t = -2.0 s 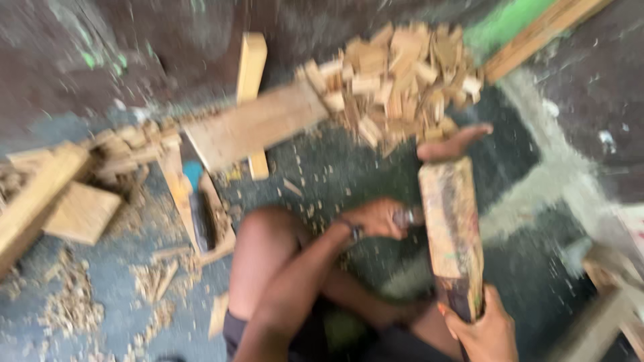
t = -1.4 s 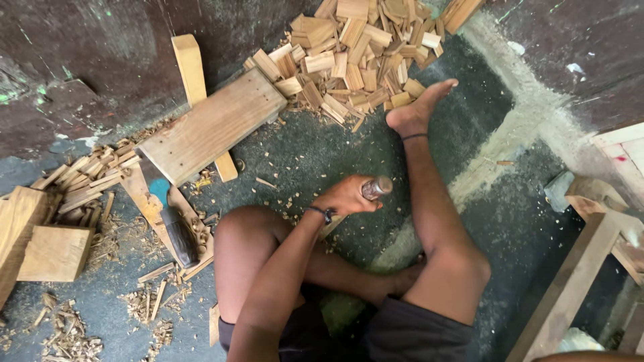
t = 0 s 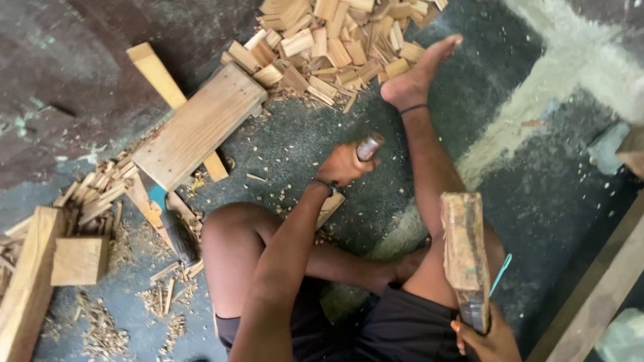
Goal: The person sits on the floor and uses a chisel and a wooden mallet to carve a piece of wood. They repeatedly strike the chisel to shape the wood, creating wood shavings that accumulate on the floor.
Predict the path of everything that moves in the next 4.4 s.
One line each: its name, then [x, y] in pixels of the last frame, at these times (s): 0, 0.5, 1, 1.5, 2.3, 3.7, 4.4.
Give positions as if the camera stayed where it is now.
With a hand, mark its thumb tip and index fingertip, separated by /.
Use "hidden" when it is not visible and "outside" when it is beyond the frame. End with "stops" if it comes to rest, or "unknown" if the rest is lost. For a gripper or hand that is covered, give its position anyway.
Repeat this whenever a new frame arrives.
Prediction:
metal-capped chisel: [368, 148] [376, 148] [336, 170] [342, 168] [343, 173] [349, 166] [354, 172]
wooden mallet with dark handle: [467, 256] [461, 255] [453, 249] [463, 250] [460, 246] [458, 252] [625, 361]
left hand: [377, 161]/[364, 151] [382, 166]/[368, 160] [347, 183]/[349, 166] [363, 180]/[353, 174] [357, 185]/[351, 172] [363, 184]/[362, 169] [369, 189]/[366, 173]
right hand: [454, 316]/[464, 307] [452, 321]/[461, 305] [445, 314]/[457, 299] [449, 314]/[463, 304] [447, 309]/[462, 299] [445, 314]/[461, 306] [470, 43]/[467, 40]

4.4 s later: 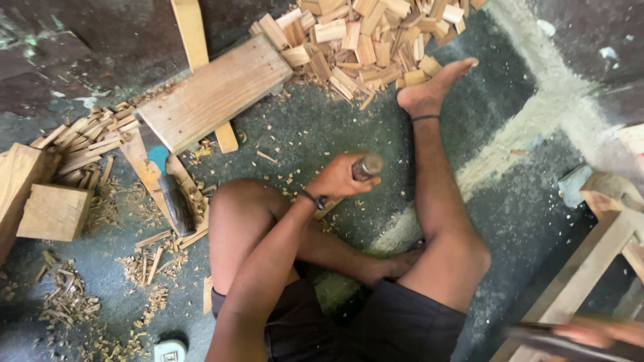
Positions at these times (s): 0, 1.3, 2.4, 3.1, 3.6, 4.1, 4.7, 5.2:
metal-capped chisel: [366, 168] [382, 182] [386, 185] [375, 193] [383, 205] [398, 166] [363, 170] [358, 162]
wooden mallet with dark handle: [589, 347] [610, 315] [607, 297] [436, 221] [500, 262] [484, 255] [485, 253] [492, 254]
left hand: [379, 185]/[377, 169] [381, 198]/[383, 184] [385, 200]/[384, 187] [375, 215]/[375, 195] [384, 216]/[386, 199] [400, 182]/[395, 165] [375, 182]/[368, 165] [371, 176]/[364, 165]
right hand: [477, 64]/[470, 63] [476, 68]/[466, 62] [442, 93]/[457, 89] [439, 288]/[463, 277] [461, 314]/[473, 299] [457, 312]/[459, 301] [464, 310]/[468, 294] [466, 308]/[466, 296]

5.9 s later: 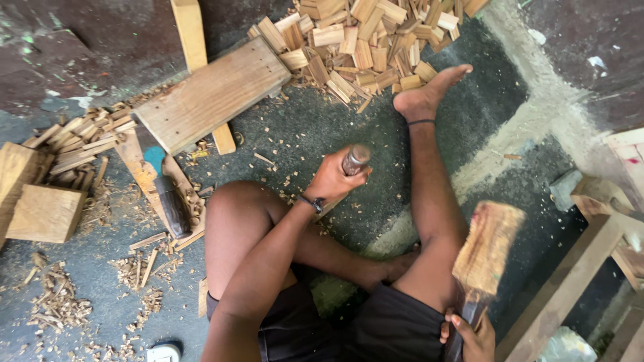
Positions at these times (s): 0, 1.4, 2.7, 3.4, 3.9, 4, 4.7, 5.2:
metal-capped chisel: [355, 160] hidden [361, 186] [362, 186] [362, 189] [356, 195] [397, 169] [361, 163]
wooden mallet with dark handle: [486, 259] [395, 180] [401, 183] [404, 187] [406, 190] [408, 214] [456, 262] [462, 261]
left hand: [368, 176]/[366, 159] [370, 194]/[371, 175] [363, 208]/[367, 191] [366, 206]/[366, 190] [365, 208]/[370, 193] [359, 215]/[363, 198] [399, 195]/[394, 185] [369, 178]/[359, 166]
right hand: [470, 78]/[455, 75] [396, 191]/[441, 164] [403, 251]/[433, 238] [409, 219]/[435, 199] [411, 254]/[440, 240] [415, 277]/[441, 262] [438, 321]/[450, 312] [440, 315]/[448, 309]

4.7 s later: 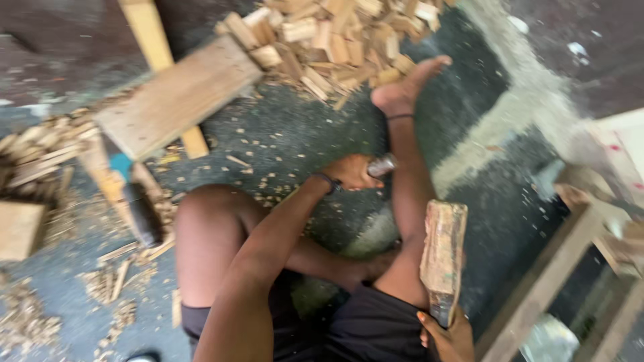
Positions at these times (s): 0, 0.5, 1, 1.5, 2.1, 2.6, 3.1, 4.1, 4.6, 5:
metal-capped chisel: [380, 166] [342, 161] [321, 171] [328, 178] [352, 188] [349, 200] [332, 180] [338, 177] [342, 189] [331, 181]
wooden mallet with dark handle: [444, 257] [450, 256] [451, 254] [453, 253] [450, 252] [484, 267] [520, 313] [395, 190] [383, 181] [374, 175]
left hand: [383, 193]/[378, 182] [350, 177]/[340, 164] [332, 184]/[326, 170] [337, 194]/[334, 178] [353, 198]/[351, 180] [351, 218]/[352, 197] [342, 198]/[339, 182] [345, 205]/[349, 189] [346, 207]/[346, 192] [343, 203]/[348, 187]
right hand: [427, 318]/[438, 308] [429, 311]/[437, 305] [429, 308]/[435, 302] [431, 308]/[438, 303] [429, 306]/[435, 300] [434, 293]/[447, 286] [429, 60]/[405, 53] [391, 260]/[416, 247] [429, 63]/[417, 63] [389, 215]/[419, 198]

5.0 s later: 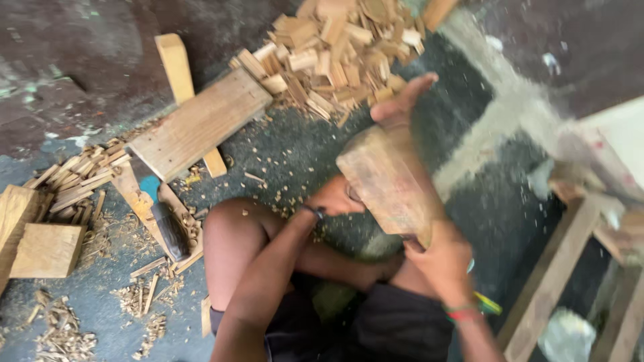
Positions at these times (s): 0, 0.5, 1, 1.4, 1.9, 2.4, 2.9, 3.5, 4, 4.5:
metal-capped chisel: [353, 193] [361, 191] [360, 193] [364, 201] [311, 250] [381, 183] [315, 148] [343, 193] [346, 194] [344, 186]
wooden mallet with dark handle: [392, 186] [576, 293] [466, 240] [404, 209] [442, 254] [442, 250] [454, 248] [440, 251] [431, 250] [428, 250]
left hand: [365, 212]/[369, 198] [365, 212]/[368, 201] [365, 212]/[363, 199] [370, 219]/[374, 206] [317, 254]/[324, 238] [377, 195]/[376, 182] [331, 156]/[320, 154] [355, 202]/[348, 187] [365, 208]/[353, 190] [361, 206]/[355, 188]
right hand: [408, 221]/[434, 205] [457, 234]/[481, 221] [415, 139]/[429, 131] [414, 264]/[438, 251] [429, 307]/[444, 294] [428, 301]/[436, 296] [438, 299]/[445, 298] [431, 300]/[438, 298] [428, 303]/[434, 298] [425, 302]/[435, 296]

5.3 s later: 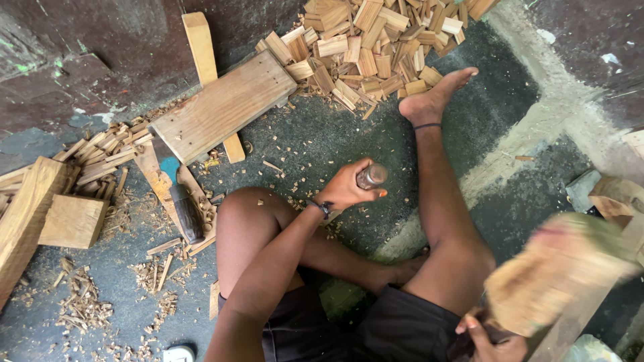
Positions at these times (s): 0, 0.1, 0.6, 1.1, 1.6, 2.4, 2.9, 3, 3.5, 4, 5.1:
metal-capped chisel: [370, 177] [371, 181] [376, 187] [374, 190] [384, 189] [385, 177] [379, 186] [378, 186] [379, 200] [347, 168] [371, 181]
wooden mallet with dark handle: [548, 280] [571, 297] [600, 293] [413, 194] [595, 317] [428, 204] [596, 294] [547, 268] [415, 197] [441, 246] [479, 253]
left hand: [385, 198]/[375, 178] [384, 200]/[374, 179] [387, 204]/[376, 183] [387, 211]/[389, 184] [389, 209]/[384, 193] [386, 202]/[385, 188] [382, 204]/[381, 189] [383, 202]/[381, 187] [385, 204]/[386, 188] [360, 179]/[360, 170] [378, 191]/[374, 181]
right hand: [472, 315]/[496, 299] [486, 314]/[508, 301] [477, 271]/[485, 261] [419, 258]/[447, 247] [492, 139]/[491, 132] [414, 268]/[433, 257] [445, 97]/[443, 96] [431, 63]/[426, 66] [430, 248]/[459, 235] [433, 301]/[443, 296] [453, 302]/[461, 303]

